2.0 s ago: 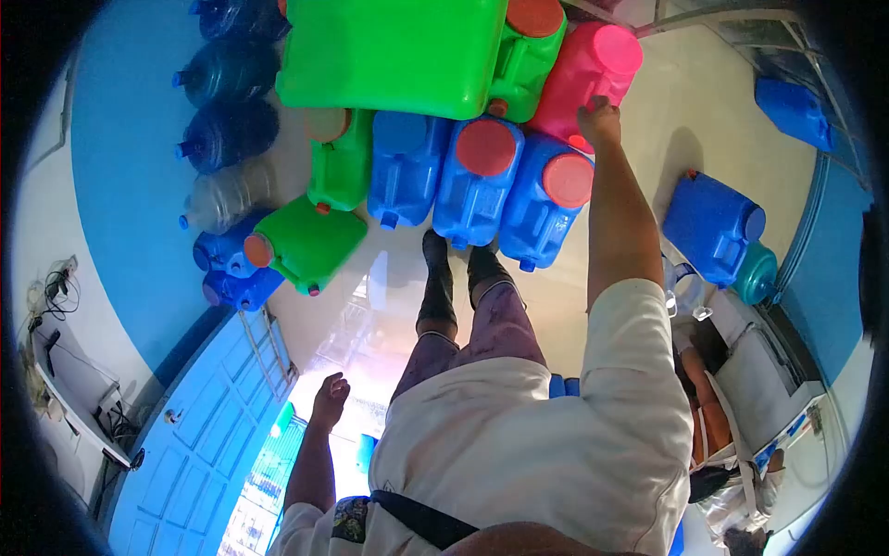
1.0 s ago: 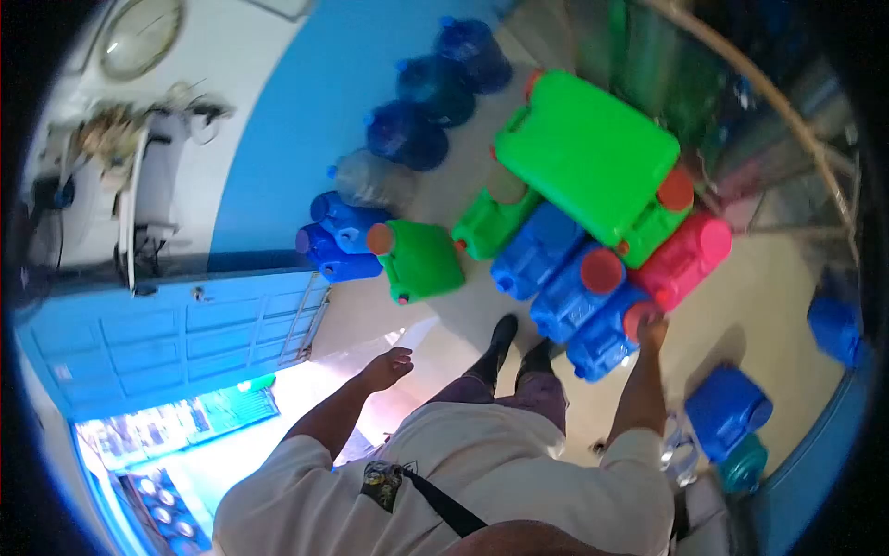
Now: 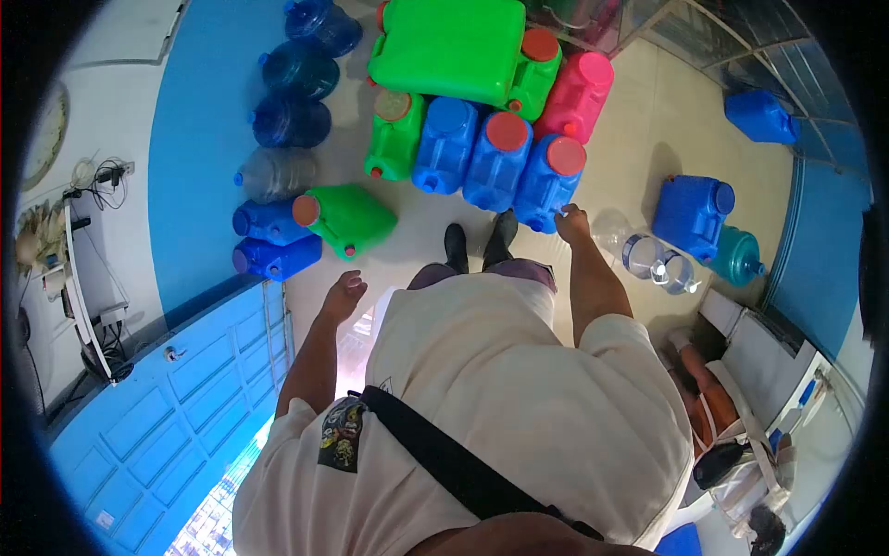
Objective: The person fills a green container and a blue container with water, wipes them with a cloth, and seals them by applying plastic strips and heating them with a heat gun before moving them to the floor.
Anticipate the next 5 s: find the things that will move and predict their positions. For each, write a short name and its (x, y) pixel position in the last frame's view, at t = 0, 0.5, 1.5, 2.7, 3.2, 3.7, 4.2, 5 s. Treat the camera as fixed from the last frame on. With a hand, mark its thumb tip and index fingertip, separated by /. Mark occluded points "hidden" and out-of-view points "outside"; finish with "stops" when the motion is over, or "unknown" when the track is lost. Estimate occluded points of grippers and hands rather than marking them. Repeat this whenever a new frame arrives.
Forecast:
blue water container with red lid: (549, 183) (549, 183) (550, 180) (586, 334) outside outside outside outside
left hand: (364, 286)/(357, 273) (358, 310)/(351, 299) (358, 303)/(352, 293) (394, 190)/(404, 178) (520, 220)/(528, 210) (582, 407)/(589, 399) (584, 520)/(585, 518) outside
right hand: (556, 214)/(565, 207) (538, 224)/(546, 216) (536, 202)/(545, 194) (589, 394)/(608, 395) outside outside outside outside

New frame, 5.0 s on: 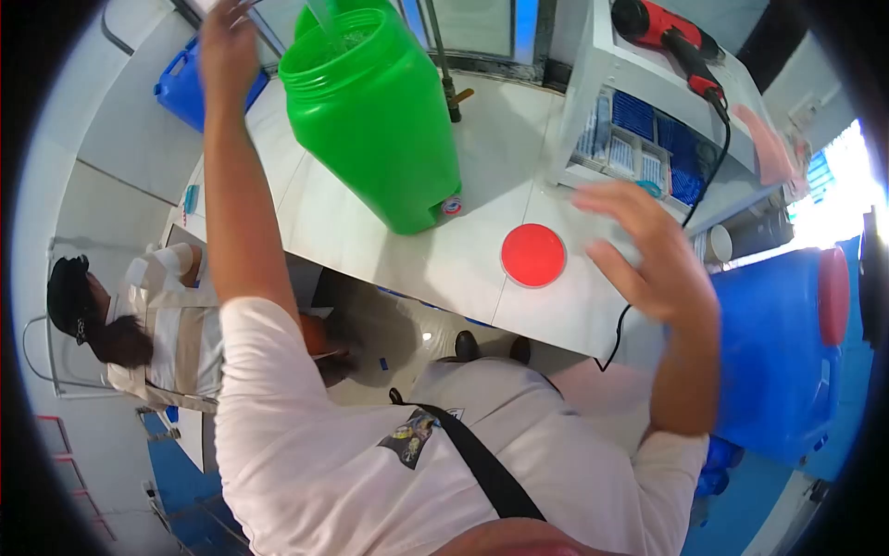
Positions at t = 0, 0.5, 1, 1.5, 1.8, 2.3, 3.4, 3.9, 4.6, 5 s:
green water container: (372, 118) (372, 118) (372, 118) (372, 118) (372, 118) (372, 118) (372, 118) (372, 118) (372, 118) (383, 95)
red lid with plastic seal: (533, 256) (533, 256) (533, 256) (533, 256) (538, 260) (393, 163) (351, 20) (339, 26) (371, 14) (357, 31)
orange valve handle: (463, 96) (462, 95) (459, 96) (478, 107) stops
left hand: (247, 11)/outside (350, 11)/(346, 4) (317, 34)/(313, 21) (453, 237)/(425, 229) (553, 289)/(553, 222) (419, 231)/(402, 105) (356, 47)/outside (344, 58)/outside (373, 36)/outside (361, 2)/outside
right hand: (600, 241)/(591, 201) (466, 106)/(464, 90) (462, 102)/(465, 93) (508, 131)/(502, 116) (574, 203)/(568, 199) (599, 208)/(598, 225) (377, 2)/(382, 8) (372, 5)/outside outside/(372, 4) (444, 113)/(464, 119)

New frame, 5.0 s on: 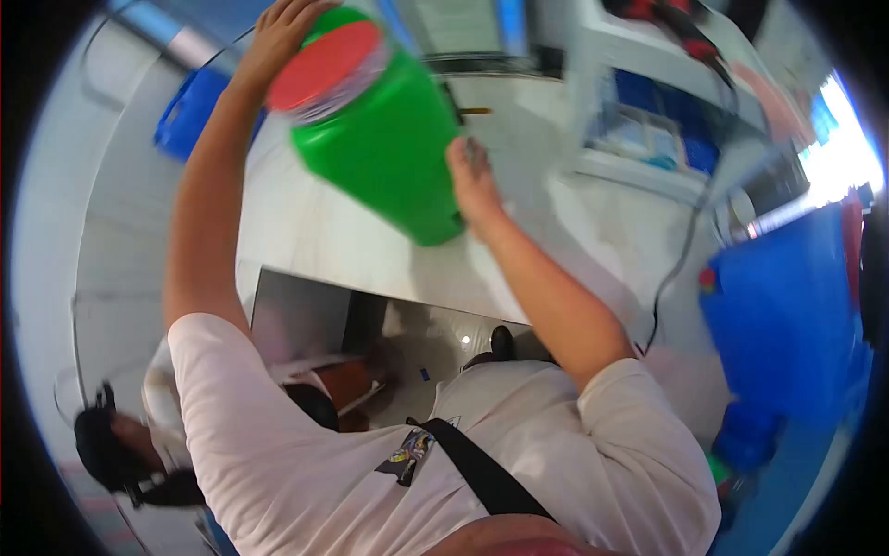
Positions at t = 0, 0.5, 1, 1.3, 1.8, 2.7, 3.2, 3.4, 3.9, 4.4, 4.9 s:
green water container: (378, 136) (489, 293) (583, 429) (550, 406) (624, 405) (721, 411) stops
red lid with plastic seal: (328, 69) (387, 265) (572, 424) (572, 410) (642, 401) (753, 413) stops
left hand: (319, 30)/outside (330, 126)/(328, 113) (535, 483)/(543, 463) (539, 418)/(542, 402) (630, 416)/(629, 404) (714, 405)/(712, 399) (701, 496)/(701, 494) (673, 531)/(673, 530) (617, 528)/(620, 524) (608, 527)/(618, 527) (608, 526)/(610, 528)
right hand: (452, 140)/(470, 136) (563, 321)/(548, 279) (624, 367)/(612, 348) (639, 471)/(638, 466) outside (623, 529)/(616, 527) (597, 494)/(588, 490) (603, 475)/(595, 469) (621, 429)/(618, 421) (646, 457)/(644, 450) (676, 402)/(675, 396)

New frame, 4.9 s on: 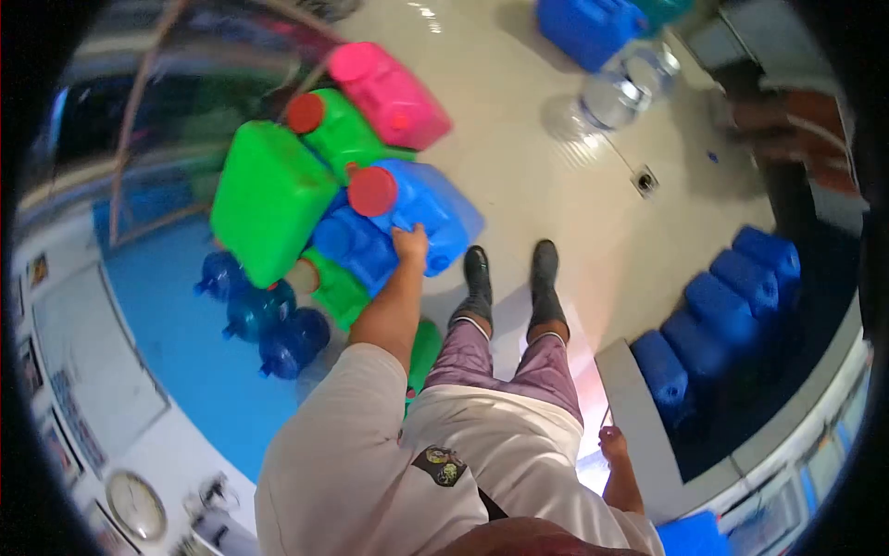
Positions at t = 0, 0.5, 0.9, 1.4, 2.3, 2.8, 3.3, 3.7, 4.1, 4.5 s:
blue water container: (420, 213) (536, 249) hidden hidden hidden hidden hidden hidden hidden hidden
red screw lid: (372, 190) (554, 181) hidden hidden hidden hidden hidden hidden hidden hidden
left hand: (415, 221)/(402, 221) (523, 313)/(510, 287) unknown
right hand: (599, 431)/(599, 430) (617, 404)/(624, 394) (712, 451)/(719, 440) (755, 537)/(754, 538) (737, 538)/(732, 537) (754, 549)/(750, 550) unknown

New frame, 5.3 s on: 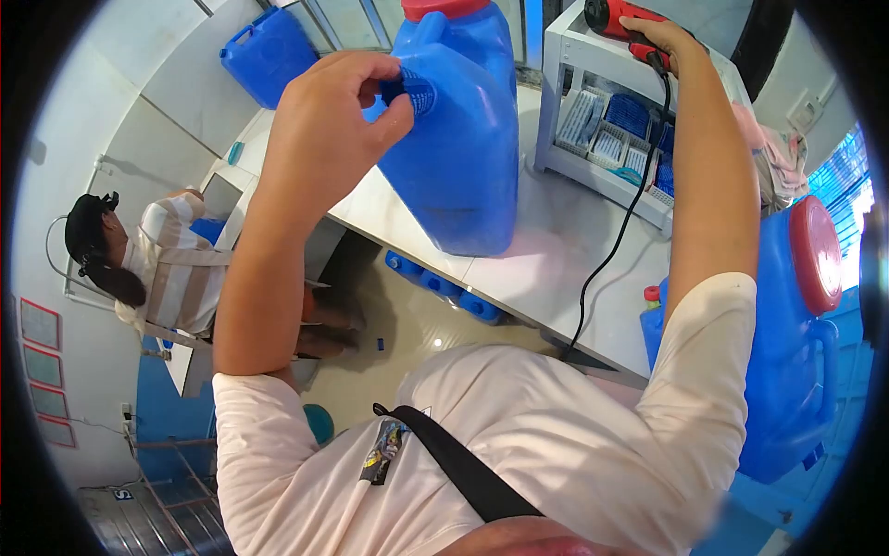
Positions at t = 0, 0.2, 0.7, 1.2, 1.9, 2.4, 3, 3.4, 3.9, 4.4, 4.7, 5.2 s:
blue water container: (456, 132) (456, 132) (456, 132) (456, 132) (456, 132) (456, 132) (456, 132) (456, 132) (408, 119) (389, 120) (394, 115) (436, 117)
red screw lid: (444, 7) (444, 7) (444, 7) (444, 7) (444, 7) (444, 7) (444, 7) (444, 7) outside (365, 46) (373, 41) (531, 185)
red and black heat gun: (628, 22) (665, 30) (719, 113) (678, 196) (613, 224) (619, 213) (709, 89) (630, 18) (655, 41) stops
blue plastic seal strip: (410, 92) (411, 95) (414, 98) (415, 96) (415, 96) (415, 96) (415, 96) (415, 96) (332, 109) (326, 27) (352, 13) (378, 92)
left hand: (404, 90)/(395, 62) (408, 109)/(398, 70) (425, 116)/(421, 68) (404, 118)/(459, 74) (398, 115)/(436, 39) (396, 140)/(387, 20) (438, 142)/(430, 77) (421, 134)/(408, 68) (378, 57)/(388, 43) (336, 29)/(325, 36) (350, 11)/(363, 25) (498, 168)/(489, 127)
right hand: (626, 18)/(630, 28) (648, 4)/(645, 13) (703, 97)/(677, 70) (656, 273)/(651, 234) (604, 323)/(596, 262) (613, 313)/(599, 237) (710, 112)/(682, 88) (648, 44)/(664, 40) (505, 63)/(538, 10) (425, 192)/(475, 130) (410, 202)/(444, 151) (582, 160)/(552, 173)

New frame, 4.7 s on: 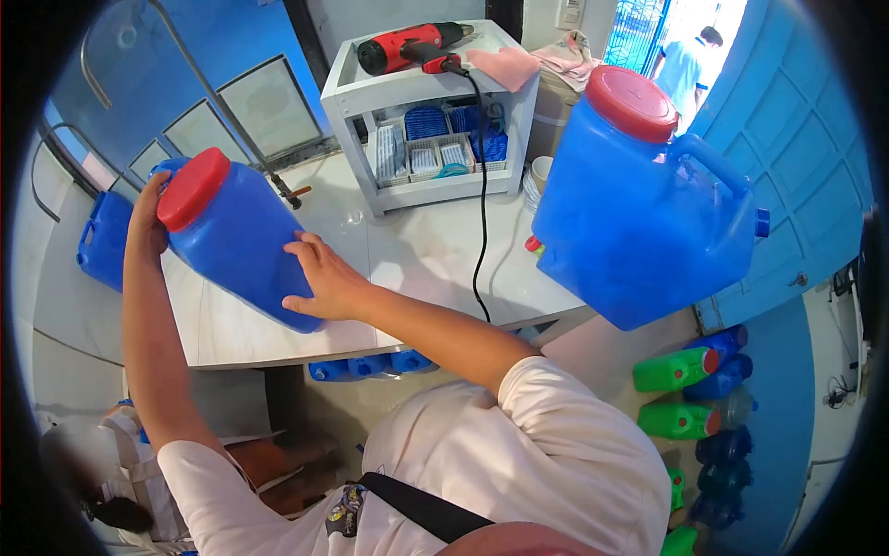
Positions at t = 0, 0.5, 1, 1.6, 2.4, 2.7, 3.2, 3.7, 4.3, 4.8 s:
blue water container: (239, 243) (260, 232) (235, 247) (192, 212) (216, 220) (209, 223) (225, 223) stops
red screw lid: (193, 188) (374, 227) (360, 215) (381, 218) (310, 199) (291, 182) (357, 234) (381, 247) stops
blue plastic seal strip: (167, 170) (216, 230) (303, 254) (236, 192) hidden hidden hidden hidden hidden hidden
orange valve handle: (300, 192) (300, 192) (300, 192) (300, 192) (300, 192) (292, 192) (280, 183) stops
left hand: (164, 168)/(180, 177) (337, 235)/(312, 208) (356, 239)/(349, 226) (274, 231)/(271, 217) (175, 235)/(137, 242) (228, 251)/(175, 250) (295, 281)/(313, 289) (299, 272)/(315, 273) (369, 220)/(377, 224) (370, 220)/(368, 212)
right hand: (291, 307)/(292, 249) (400, 185)/(386, 212) (355, 225)/(376, 201) (389, 244)/(401, 191) (315, 212)/(328, 190) (292, 184)/(304, 176) (391, 263)/(377, 229) (420, 151)/(426, 144) (382, 226)/(379, 217) (402, 234)/(404, 228)

